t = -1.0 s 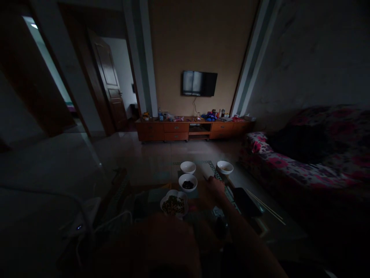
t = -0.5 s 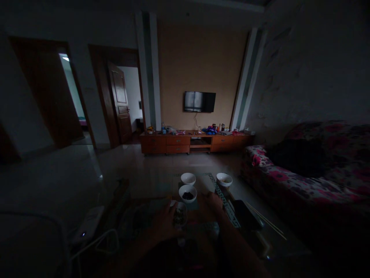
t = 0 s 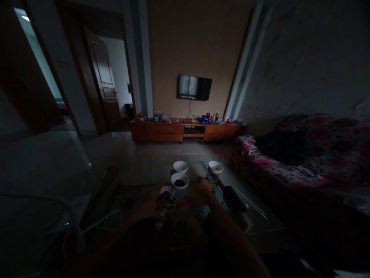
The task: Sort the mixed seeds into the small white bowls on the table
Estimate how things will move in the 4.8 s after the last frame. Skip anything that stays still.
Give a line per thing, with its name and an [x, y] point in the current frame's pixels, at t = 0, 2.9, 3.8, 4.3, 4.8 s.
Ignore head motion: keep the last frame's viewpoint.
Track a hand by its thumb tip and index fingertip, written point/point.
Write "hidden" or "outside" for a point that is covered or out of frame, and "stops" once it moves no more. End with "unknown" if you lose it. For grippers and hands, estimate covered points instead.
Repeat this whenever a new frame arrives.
flower-shaped dish of mixed seeds: [166, 201] [159, 204] stops
small white bowl with dark seeds: [180, 181] [215, 173] [221, 179] stops
left hand: [163, 223]/[161, 188] [143, 194]/[140, 193] [173, 186]/[176, 189] unknown

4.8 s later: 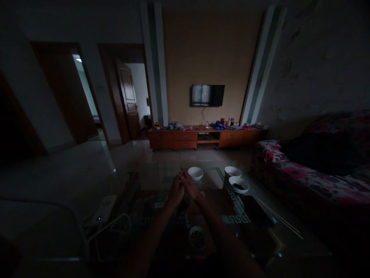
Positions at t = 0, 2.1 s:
right hand: [183, 176]/[182, 168] [212, 188]/[212, 183]

